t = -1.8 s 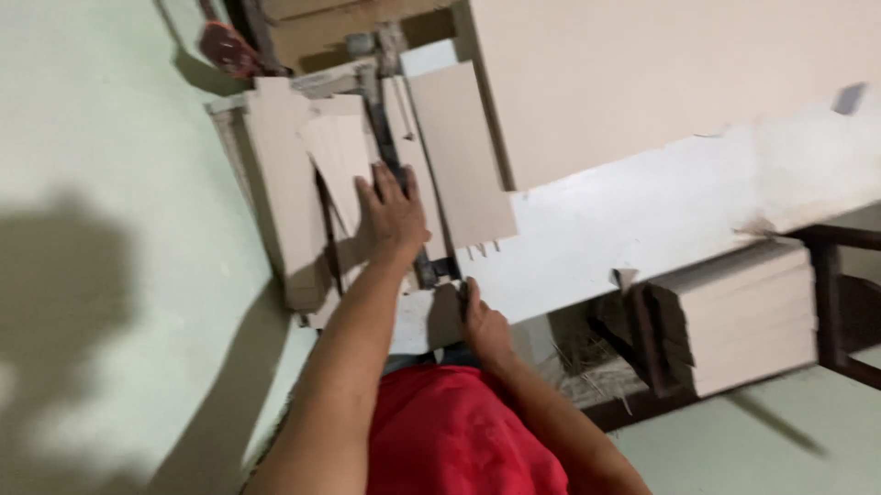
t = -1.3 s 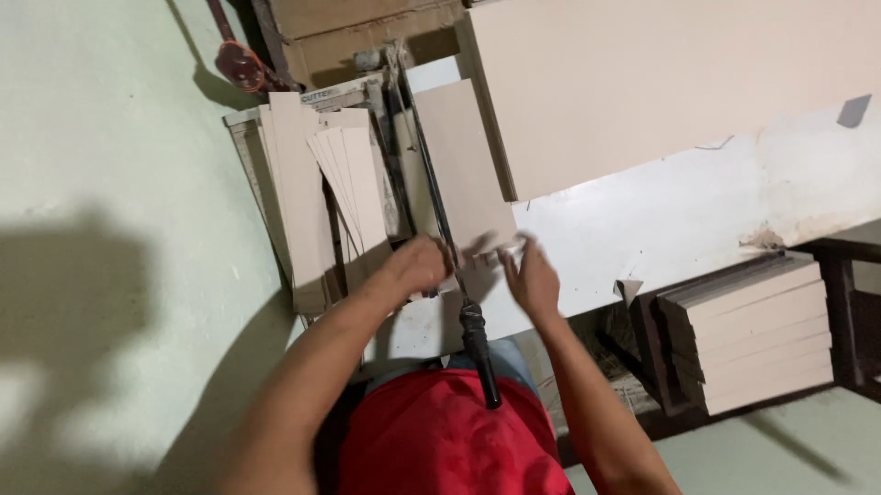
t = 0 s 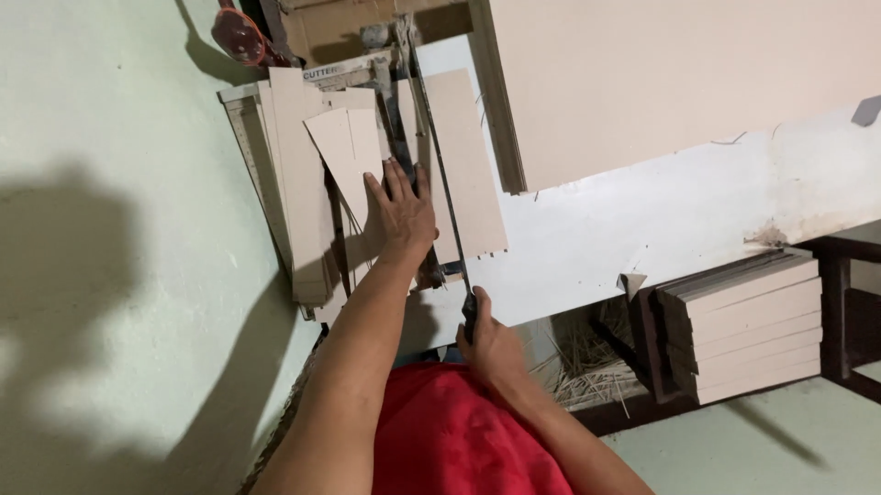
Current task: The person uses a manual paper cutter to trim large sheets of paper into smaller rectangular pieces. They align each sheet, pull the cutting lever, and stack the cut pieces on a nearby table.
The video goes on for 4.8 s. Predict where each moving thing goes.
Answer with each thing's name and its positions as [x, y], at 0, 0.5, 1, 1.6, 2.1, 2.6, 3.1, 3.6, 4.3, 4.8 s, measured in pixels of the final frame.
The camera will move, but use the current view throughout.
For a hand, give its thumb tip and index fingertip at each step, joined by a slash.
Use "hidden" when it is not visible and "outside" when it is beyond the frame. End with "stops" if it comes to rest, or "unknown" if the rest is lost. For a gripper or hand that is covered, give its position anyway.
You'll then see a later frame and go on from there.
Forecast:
paper cutter lever with black handle: [453, 227] [454, 234] [459, 247] stops
beige cardboard sheet: [456, 168] [458, 167] [460, 163] [460, 167] [475, 165] [434, 164] [440, 166] [448, 167] [444, 159] [426, 169]
left hand: [447, 232]/[420, 169] [436, 233]/[419, 167] [416, 266]/[411, 276] [416, 247]/[409, 250] [414, 243]/[413, 239] [437, 225]/[416, 169] [431, 229]/[411, 169] [441, 222]/[428, 169] [399, 266]/[397, 255] [411, 222]/[413, 204]
right hand: [459, 332]/[475, 289] [465, 321]/[477, 283] [479, 224]/[508, 207] [483, 227]/[501, 214] [503, 211]/[505, 205] [470, 216]/[469, 196] [443, 337]/[477, 284] [456, 328]/[480, 295] [466, 225]/[481, 214] [456, 222]/[456, 220]

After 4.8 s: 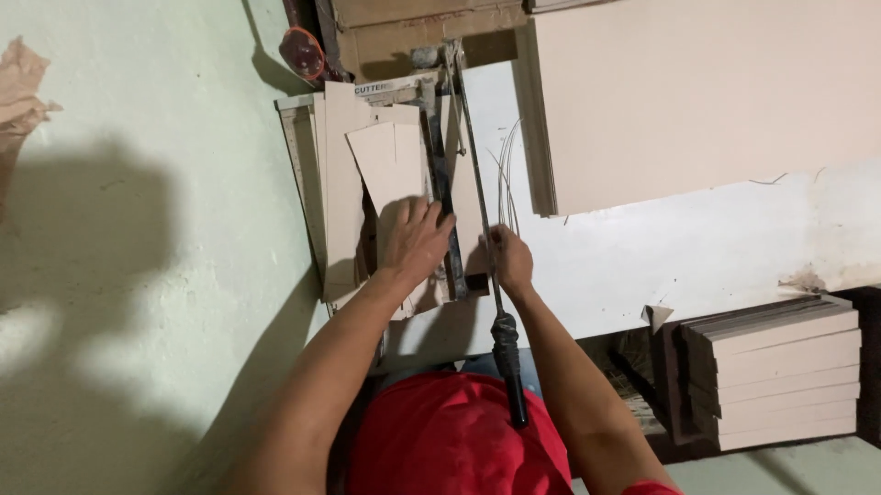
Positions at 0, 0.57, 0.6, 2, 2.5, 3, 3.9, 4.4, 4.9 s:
paper cutter lever with black handle: [493, 268] [493, 268] [493, 268] [492, 261] [500, 289] [494, 302] [490, 263] stops
beige cardboard sheet: [465, 186] [463, 183] [464, 183] [467, 184] [466, 209] [450, 238] hidden hidden hidden
bunch of thin cardboard trimmings: [507, 186] [507, 186] [507, 186] [507, 186] [507, 186] [507, 186] [502, 198] [504, 227] [651, 422]
left hand: [447, 236]/[451, 218] [462, 244]/[454, 184] [461, 242]/[454, 184] [466, 249]/[458, 185] [471, 266]/[471, 265] [455, 290]/[460, 289] [408, 339]/[385, 307] [410, 448]/[395, 432] [412, 382]/[401, 365]
right hand: [489, 240]/[488, 238] [494, 244]/[488, 240] [497, 249]/[493, 247] [485, 354]/[507, 309] [501, 386]/[516, 319] [496, 390]/[513, 325] [507, 232]/[529, 225] [533, 253]/[525, 221] [677, 461]/[680, 434]

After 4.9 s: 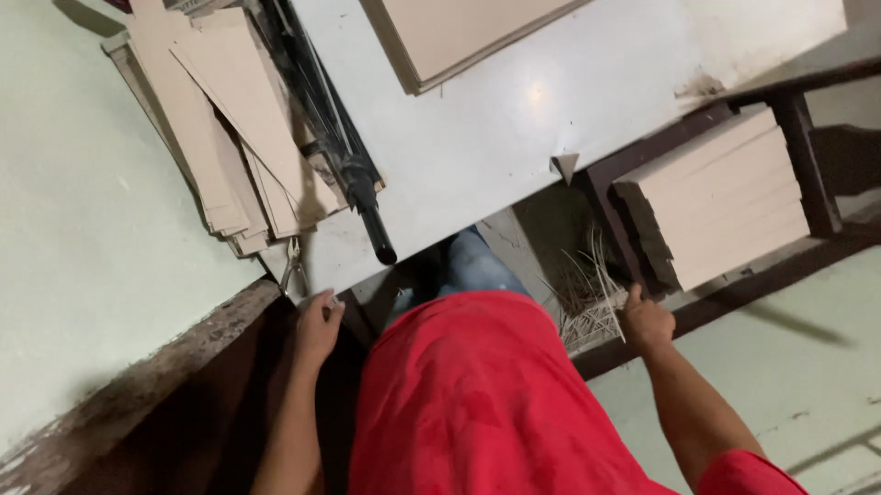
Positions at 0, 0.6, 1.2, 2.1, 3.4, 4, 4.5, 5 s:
bundle of beige cardboard strips: [227, 124] [233, 117] [247, 115] [263, 116] [243, 109] [210, 109] [218, 139] [246, 180]
left hand: [340, 303]/[329, 293] [289, 180]/[247, 170] [277, 152]/[241, 145] [249, 134]/[254, 131] [131, 102]/[153, 103] [133, 80]/[154, 111] [130, 97]/[167, 151] [160, 150]/[205, 174]
right hand: [631, 312]/[630, 288] [387, 108]/[366, 82] [256, 112]/[282, 114] [206, 89]/[258, 108] [147, 53]/[222, 82] [136, 73]/[217, 98] [124, 97]/[225, 128] [170, 149]/[266, 147]

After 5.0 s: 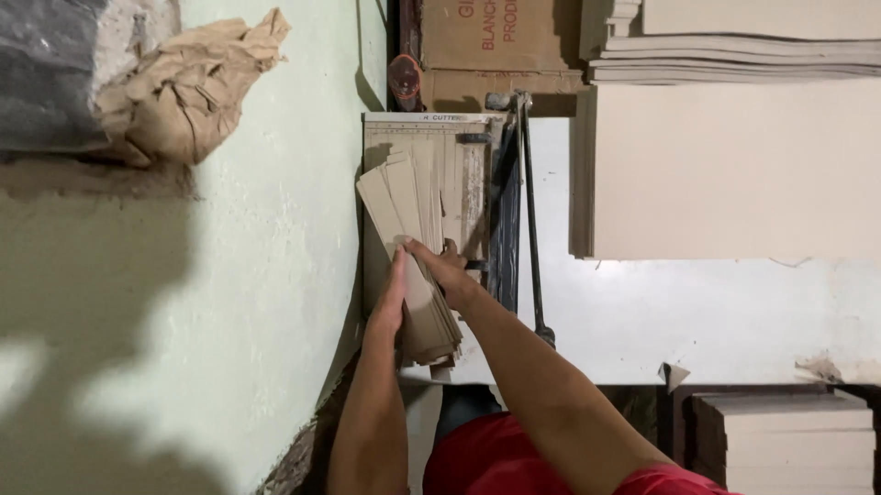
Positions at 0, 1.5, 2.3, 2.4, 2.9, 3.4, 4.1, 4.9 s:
bundle of beige cardboard strips: [413, 257] [428, 317] [742, 355] [730, 352] [666, 312] [680, 309] [674, 305] [689, 314]
left hand: [399, 238]/[398, 250] [439, 310]/[424, 299] [754, 443]/[711, 352] [768, 422]/[711, 346] [649, 350]/[682, 297] [658, 341]/[680, 287] [649, 340]/[667, 288] [692, 354]/[693, 291]
right hand: [403, 238]/[449, 245] [422, 292]/[458, 278] [768, 399]/[743, 351] [745, 374]/[713, 348] [701, 400]/[696, 384] [705, 350]/[735, 321] [679, 331]/[685, 284] [735, 375]/[795, 339]

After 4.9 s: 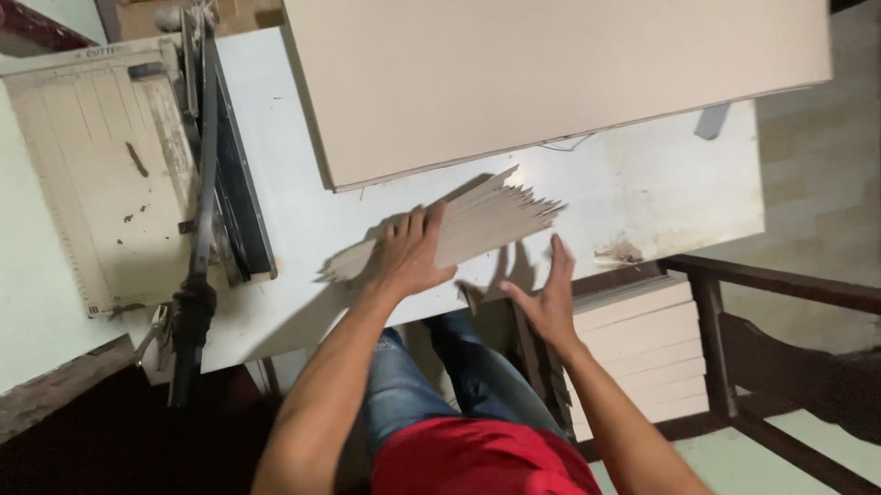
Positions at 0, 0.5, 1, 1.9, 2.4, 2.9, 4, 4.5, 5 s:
bundle of beige cardboard strips: [443, 231] [488, 299] [508, 264] [488, 249] [460, 236] [463, 246] [508, 274] [427, 245] [508, 288]
left hand: [455, 274]/[442, 204] [484, 350]/[477, 230] [505, 317]/[484, 218] [478, 284]/[484, 214] [458, 273]/[463, 213] [457, 271]/[469, 220] [478, 308]/[472, 223] [444, 267]/[448, 211] [510, 327]/[502, 246]
right hand: [497, 286]/[551, 232] [478, 346]/[521, 226] [544, 482]/outside [570, 266]/[607, 205] [468, 264]/[491, 209] [516, 273]/[518, 212] [531, 335]/[532, 239] [559, 401]/[584, 356] [527, 432]/[543, 415]

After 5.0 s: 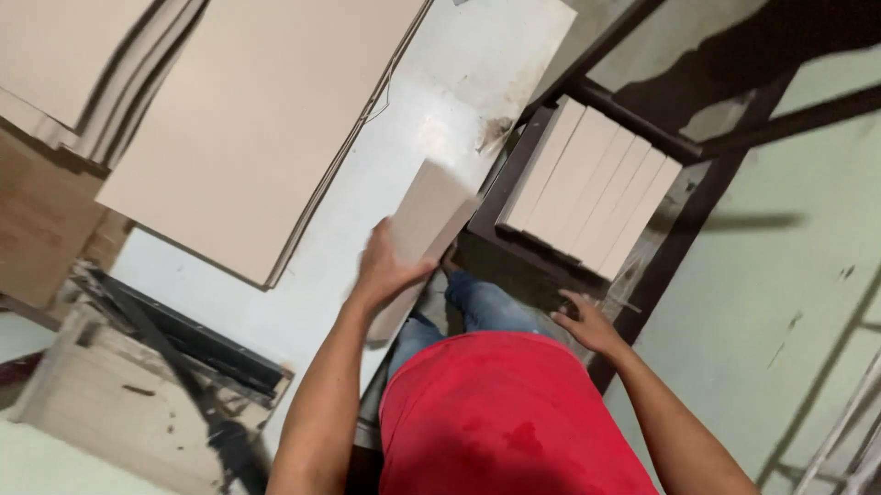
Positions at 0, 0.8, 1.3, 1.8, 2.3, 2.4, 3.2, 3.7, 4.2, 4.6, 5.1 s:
bundle of beige cardboard strips: [417, 241] [490, 289] [559, 257] [641, 196] [648, 143] [646, 139] [646, 128] [648, 129] [648, 128] [648, 128] [653, 121]
left hand: [438, 265]/[391, 219] [501, 301]/[486, 243] [628, 249]/[561, 223] [570, 191]/[544, 180] [613, 123]/[572, 105] [611, 113]/[572, 98] [616, 87]/[583, 82] [618, 89]/[577, 93] [626, 76]/[580, 89] [626, 67]/[583, 90] [632, 61]/[585, 87]
right hand: [551, 315]/[559, 292] [504, 330]/[528, 269] [558, 255]/[538, 237] [645, 198]/[610, 188] [652, 152]/[629, 153] [649, 152]/[628, 153] [640, 155]/[629, 155] [728, 158]/[711, 160] [723, 158]/[699, 159] [722, 158]/[694, 167] [730, 148]/[701, 167]

